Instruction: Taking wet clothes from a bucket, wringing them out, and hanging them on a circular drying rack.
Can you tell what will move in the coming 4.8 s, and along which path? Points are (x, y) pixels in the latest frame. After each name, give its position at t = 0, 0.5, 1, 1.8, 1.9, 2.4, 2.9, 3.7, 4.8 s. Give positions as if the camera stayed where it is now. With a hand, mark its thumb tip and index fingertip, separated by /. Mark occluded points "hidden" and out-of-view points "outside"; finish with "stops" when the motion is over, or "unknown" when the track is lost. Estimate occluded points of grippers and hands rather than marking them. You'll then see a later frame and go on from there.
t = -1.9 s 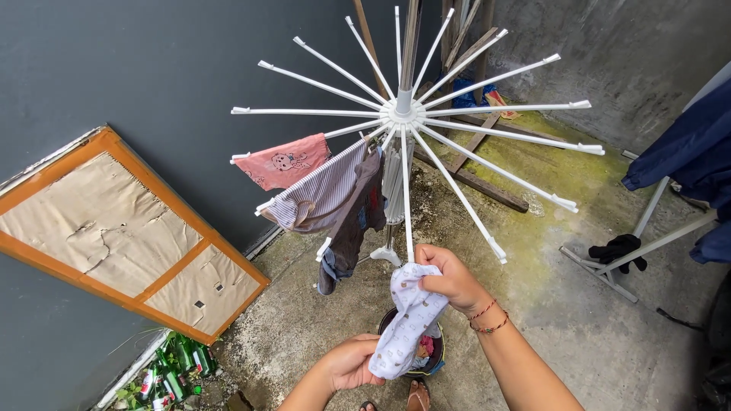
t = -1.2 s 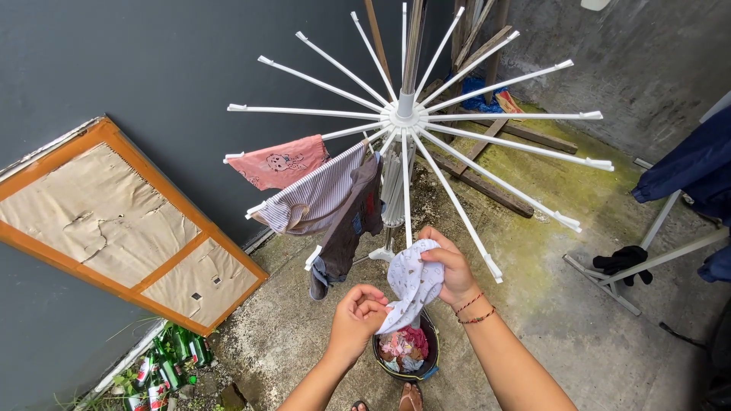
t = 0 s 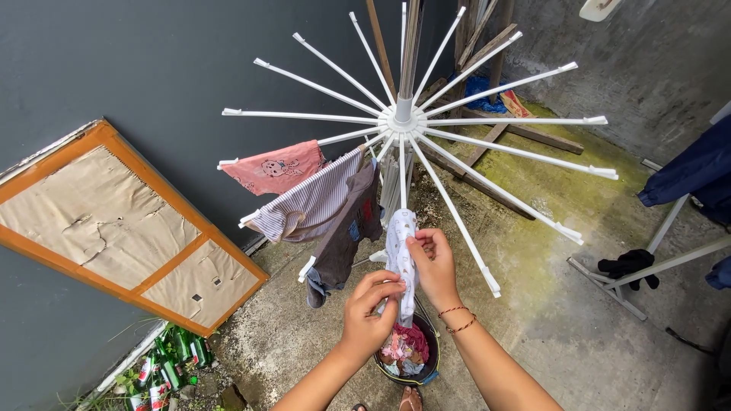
white patterned garment: (401, 260) (399, 254) (392, 231) (394, 234) (395, 235) (397, 244) (394, 245) (335, 242) (335, 242)
white circular drying rack: (402, 122) (402, 122) (402, 122) (402, 122) (402, 122) (402, 122) (401, 121) (400, 120) (383, 180)
left hand: (394, 292)/(404, 291) (401, 289)/(407, 283) (396, 275)/(404, 265) (395, 292)/(397, 289) (396, 299)/(397, 296) (391, 311)/(394, 304) (381, 301)/(385, 295) (377, 297)/(376, 282) (396, 341)/(397, 337)
right hand: (411, 241)/(413, 237) (412, 220)/(410, 221) (408, 195)/(407, 196) (411, 285)/(410, 283) (411, 291)/(411, 291) (419, 310)/(419, 301) (466, 265)/(454, 259) (387, 273)/(372, 265) (420, 327)/(417, 322)

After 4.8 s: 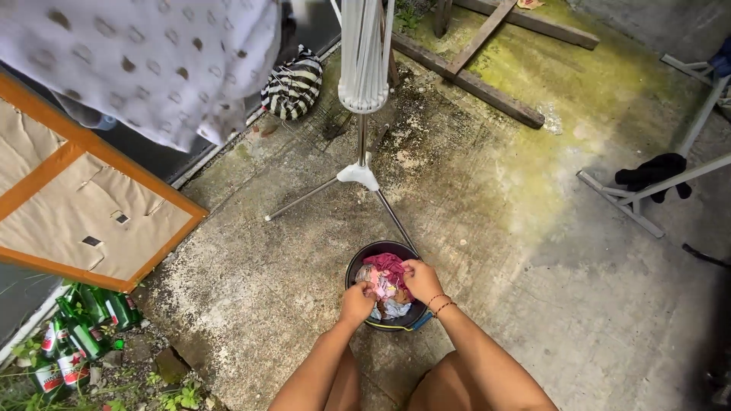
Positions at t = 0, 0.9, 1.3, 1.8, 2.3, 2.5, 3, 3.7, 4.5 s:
left hand: (374, 294)/(374, 288) (370, 272)/(367, 275) (381, 252)/(384, 275) (385, 254)/(386, 264) (389, 256)/(386, 261) (387, 258)/(385, 265) (384, 262)/(385, 268) (377, 247)/(374, 253) (383, 252)/(377, 257)
right hand: (407, 273)/(402, 266) (389, 267)/(390, 267) (393, 257)/(395, 254) (386, 261)/(390, 264) (390, 260)/(392, 254) (387, 260)/(388, 256) (381, 259)/(381, 261) (392, 250)/(391, 254) (386, 251)/(384, 256)

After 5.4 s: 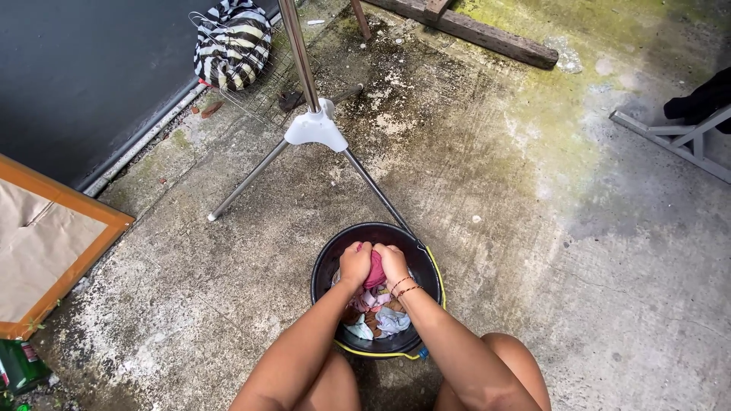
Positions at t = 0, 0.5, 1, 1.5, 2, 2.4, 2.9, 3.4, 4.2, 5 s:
maroon garment: (375, 267) (373, 252) (374, 266) (376, 268) (385, 270) (382, 265) hidden hidden hidden hidden
left hand: (368, 244)/(370, 252) (364, 232)/(358, 236) (371, 242)/(373, 251) (370, 244)/(372, 253) (364, 244)/(369, 254) (334, 234)/(351, 248) unknown
right hand: (372, 248)/(373, 252) (372, 226)/(364, 230) (369, 235)/(368, 247) (375, 237)/(372, 247) (378, 243)/(385, 247) (365, 254)/(377, 223) unknown

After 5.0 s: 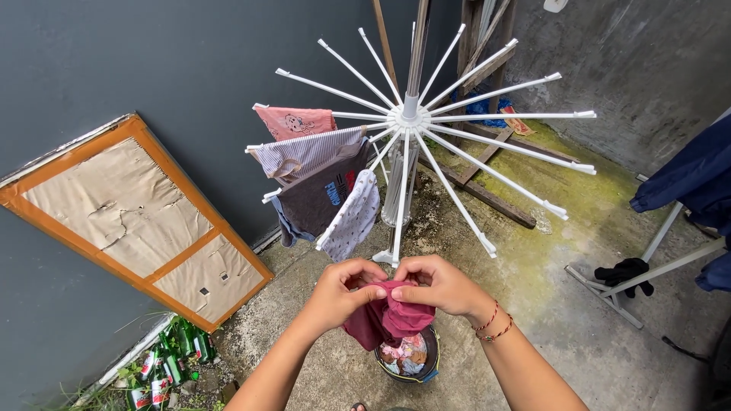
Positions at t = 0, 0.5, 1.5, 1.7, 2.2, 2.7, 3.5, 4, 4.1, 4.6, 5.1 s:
maroon garment: (388, 314) (393, 322) (387, 265) (394, 250) (392, 257) (380, 260) (379, 248) (380, 261) (377, 261) (388, 246) (393, 247)
left hand: (387, 292)/(385, 278) (379, 285)/(372, 292) (383, 269)/(380, 262) (386, 251)/(384, 245) (385, 234)/(385, 230) (391, 240)/(373, 220) (388, 218)/(385, 224) (375, 217)/(375, 220) (369, 230)/(367, 228) (386, 277)/(379, 259) (383, 264)/(381, 256)
right hand: (391, 297)/(390, 289) (407, 281)/(405, 288) (382, 224)/(382, 222) (391, 204)/(389, 203) (404, 213)/(415, 191) (388, 240)/(391, 235) (400, 243)/(398, 230) (387, 245)/(389, 242) (385, 237)/(386, 234) (390, 211)/(389, 210) (398, 201)/(397, 200)

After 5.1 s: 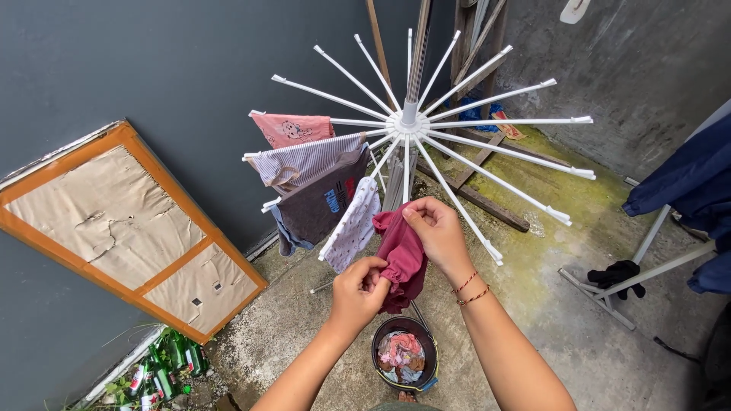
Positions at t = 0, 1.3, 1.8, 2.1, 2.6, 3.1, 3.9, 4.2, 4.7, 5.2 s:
maroon garment: (400, 257) (403, 247) (403, 255) (401, 258) (398, 232) (399, 203) stops
left hand: (389, 274)/(388, 266) (401, 263)/(398, 261) (409, 269)/(401, 253) (406, 268)/(400, 255) (410, 268)/(400, 258) (407, 266)/(400, 265) (393, 265)/(401, 256) (398, 257)/(402, 254) (396, 260)/(399, 260) (408, 294)/(403, 261)
right hand: (404, 210)/(403, 209) (415, 215)/(411, 221) (395, 222)/(402, 220) (393, 223)/(401, 225) (404, 181)/(402, 186) (409, 137)/(405, 138) (416, 248)/(423, 251) (413, 269)/(412, 257) (413, 266)/(410, 264) (411, 272)/(409, 267)

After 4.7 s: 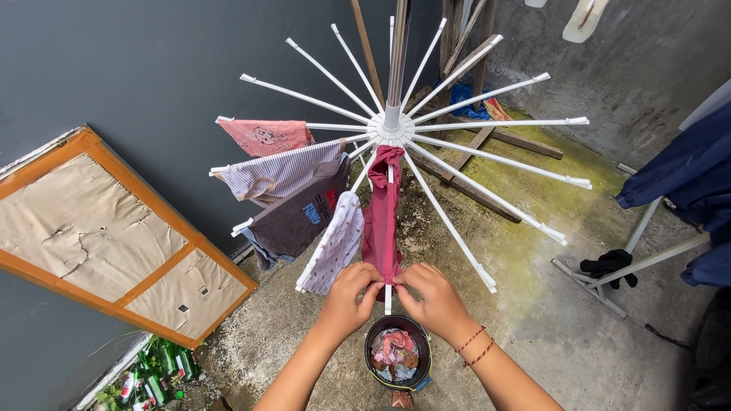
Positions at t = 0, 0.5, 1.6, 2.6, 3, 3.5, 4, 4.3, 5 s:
maroon garment: (383, 219) (386, 224) (386, 232) (378, 237) (377, 240) (353, 237) (330, 234) stops
left hand: (381, 283)/(383, 283) (393, 324)/(387, 285) (396, 320)/(387, 310) (387, 318)/(389, 305) (355, 310)/(358, 300) (319, 295)/(321, 285) (378, 312)/(369, 285) (358, 294)/(358, 282) (376, 310)/(362, 287)
right hand: (399, 287)/(396, 286) (396, 295)/(395, 290) (400, 287)/(396, 290) (394, 210)/(392, 197) (424, 228)/(433, 215) (410, 241)/(407, 228) (381, 237)/(370, 229) (372, 237)/(362, 226) (399, 281)/(395, 266)

